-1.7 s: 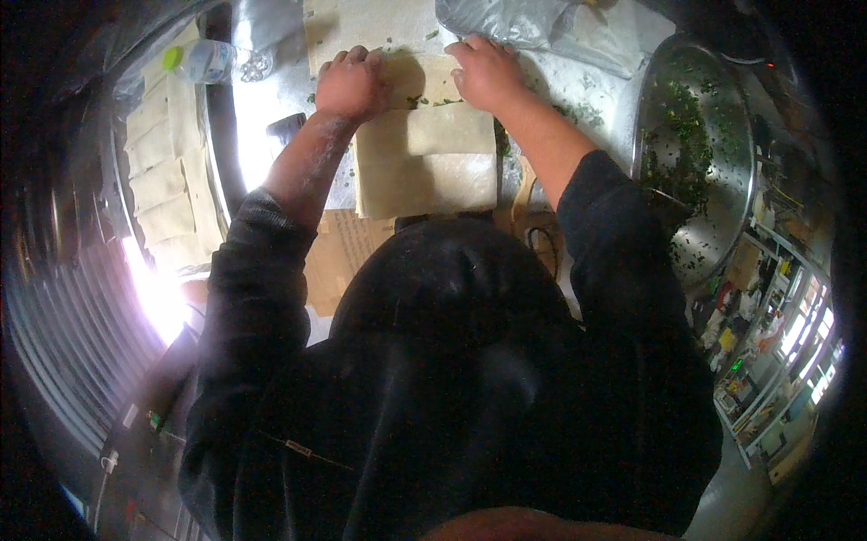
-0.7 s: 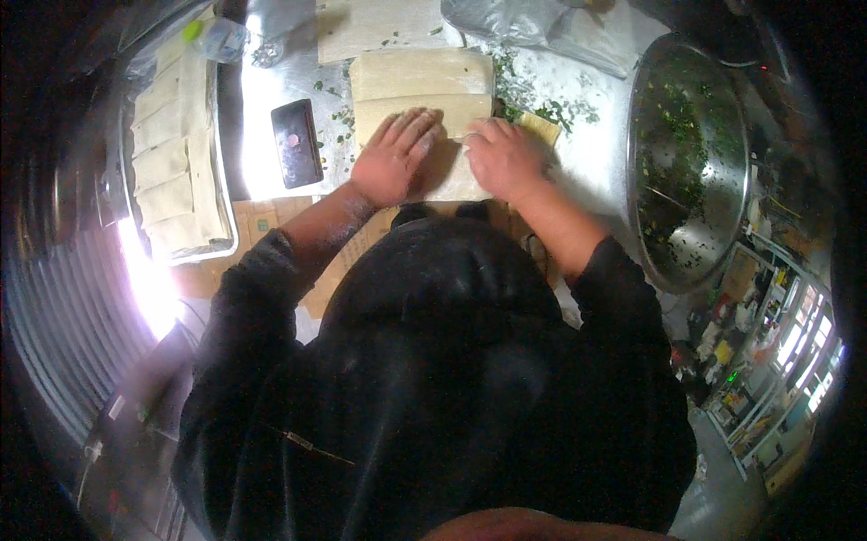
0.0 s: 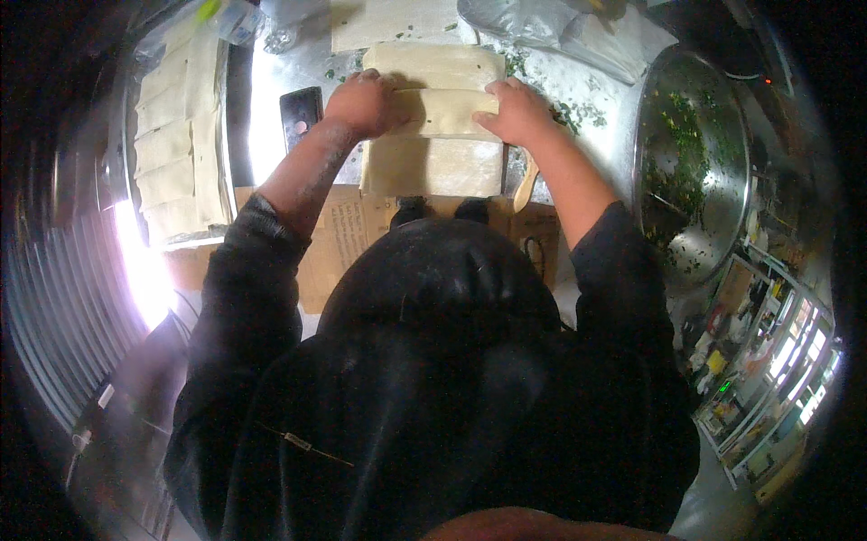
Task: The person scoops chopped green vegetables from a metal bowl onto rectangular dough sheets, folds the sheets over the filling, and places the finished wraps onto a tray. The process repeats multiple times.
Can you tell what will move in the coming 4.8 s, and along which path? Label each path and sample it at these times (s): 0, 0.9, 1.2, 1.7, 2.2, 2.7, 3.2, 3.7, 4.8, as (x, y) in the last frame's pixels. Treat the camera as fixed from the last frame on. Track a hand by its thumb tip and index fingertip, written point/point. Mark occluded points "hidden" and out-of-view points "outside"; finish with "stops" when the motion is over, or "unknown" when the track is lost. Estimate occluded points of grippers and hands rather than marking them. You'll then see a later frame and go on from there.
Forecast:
folded dough wrap: (440, 114) (450, 125) (436, 184) (445, 226) (376, 205) (209, 129) (192, 14) (210, 16) (189, 24)
left hand: (398, 117)/(391, 89) (397, 131)/(389, 107) (384, 151)/(403, 147) (404, 217)/(407, 205) (333, 187)/(342, 181) (190, 127)/(201, 118) (161, 28)/(172, 21) (187, 38)/(181, 33) (233, 198)/(218, 183)
right hand: (480, 115)/(492, 89) (513, 128)/(514, 114) (514, 157)/(478, 151) (482, 199)/(471, 189) (426, 176)/(418, 165) (244, 102)/(252, 97) outside (232, 96)/(234, 71) (449, 212)/(456, 187)

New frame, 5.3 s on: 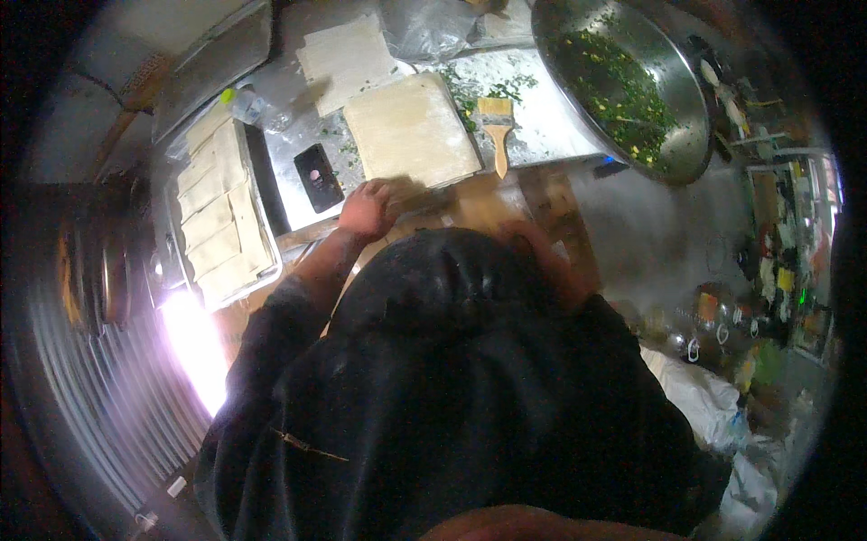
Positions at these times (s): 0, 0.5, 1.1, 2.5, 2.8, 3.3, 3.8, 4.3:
metal ladle: (639, 124) (639, 124) (634, 121) (622, 123) (671, 114) (674, 129) (672, 103) (633, 69)
left hand: (396, 208)/(393, 189) (400, 191)/(403, 181) (406, 184)/(401, 181) (419, 176)/(404, 180) stops
right hand: (513, 223)/(501, 228) (553, 239)/(565, 234) (645, 137)/(649, 129) (652, 154)/(643, 131) (687, 144)/(681, 124) (682, 158)/(681, 143) (673, 122)/(674, 110) (644, 99)/(643, 83)

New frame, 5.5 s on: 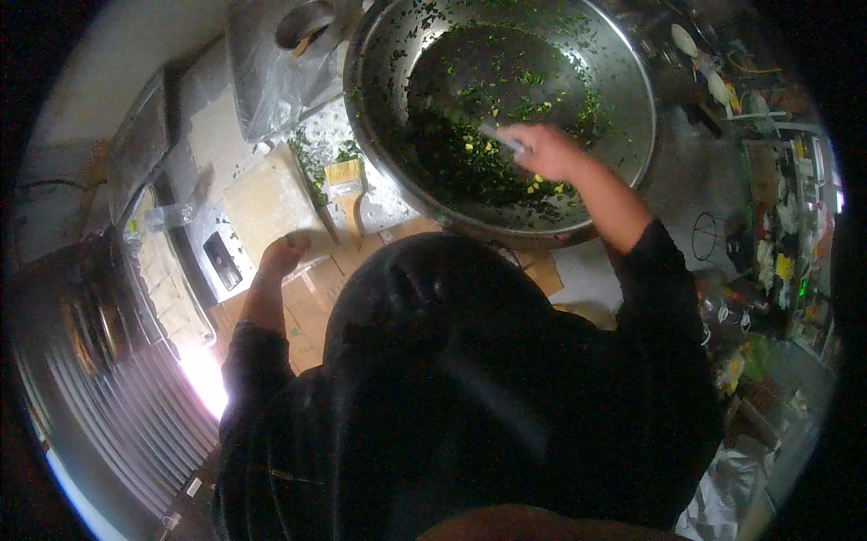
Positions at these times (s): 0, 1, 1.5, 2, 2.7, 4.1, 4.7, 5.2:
metal ladle: (477, 127) (554, 195) (498, 187) (494, 167) (479, 170) (483, 162) (332, 192) (296, 211)
left hand: (307, 241)/(302, 240) (309, 232)/(303, 242) (308, 233)/(308, 230) (306, 232)/(301, 234) (301, 235)/(297, 237) (293, 253)/(295, 250) (286, 248)/(276, 232) (285, 219)/(247, 201)
right hand: (519, 157)/(498, 133) (589, 233)/(583, 217) (510, 223)/(525, 217) (536, 199)/(523, 180) (505, 195)/(496, 174) (524, 229)/(518, 193) (378, 236)/(377, 200) (328, 243)/(321, 216)

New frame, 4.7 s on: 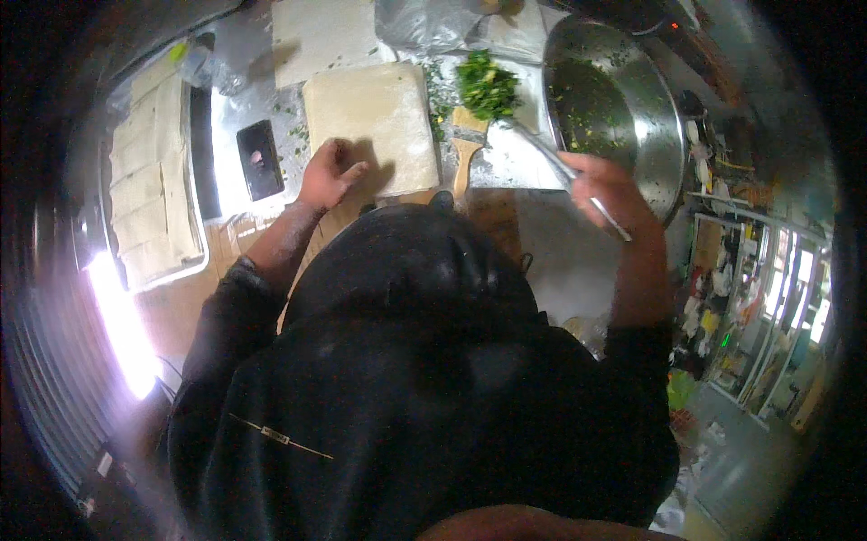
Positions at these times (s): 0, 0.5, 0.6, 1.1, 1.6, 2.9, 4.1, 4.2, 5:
metal ladle: (524, 133) (409, 133) (407, 130) (426, 123) (436, 124) (413, 115) (430, 134) (431, 126) (543, 119)
left hand: (364, 170)/(349, 149) (380, 138)/(336, 100) (379, 137)/(334, 101) (375, 142)/(349, 106) (364, 146)/(338, 113) (361, 140)/(328, 112) (348, 164)/(335, 137) (349, 163)/(336, 135) (375, 177)/(370, 171)
right hand: (580, 187)/(559, 159) (441, 178)/(438, 149) (442, 181)/(437, 152) (469, 180)/(459, 154) (470, 189)/(461, 158) (450, 161)/(443, 135) (475, 191)/(467, 161) (474, 190)/(466, 161) (570, 192)/(565, 163)

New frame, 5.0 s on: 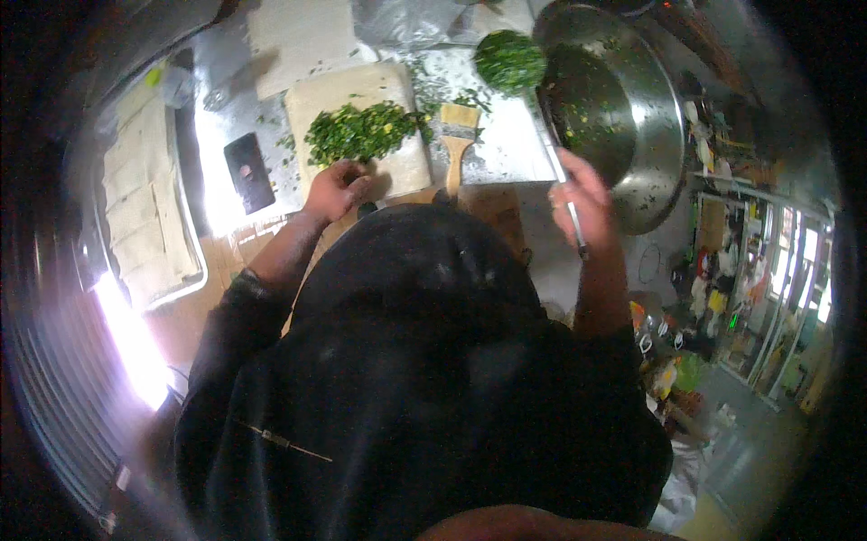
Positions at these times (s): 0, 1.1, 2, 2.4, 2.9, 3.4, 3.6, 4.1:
metal ladle: (534, 111) (589, 157) (599, 157) (464, 119) (413, 126) (434, 135) (391, 146) (400, 124)
left hand: (366, 181)/(361, 175) (364, 170)/(356, 175) (374, 169)/(364, 168) (375, 176)/(366, 174) (333, 156)/(306, 135) (343, 155)/(318, 132) (342, 153)/(321, 132) (344, 170)/(334, 156)
right hand: (565, 186)/(559, 156) (605, 188)/(601, 174) (615, 196)/(609, 180) (511, 181)/(499, 150) (453, 180)/(447, 149) (465, 179)/(457, 156) (433, 180)/(422, 161) (453, 177)/(440, 146)

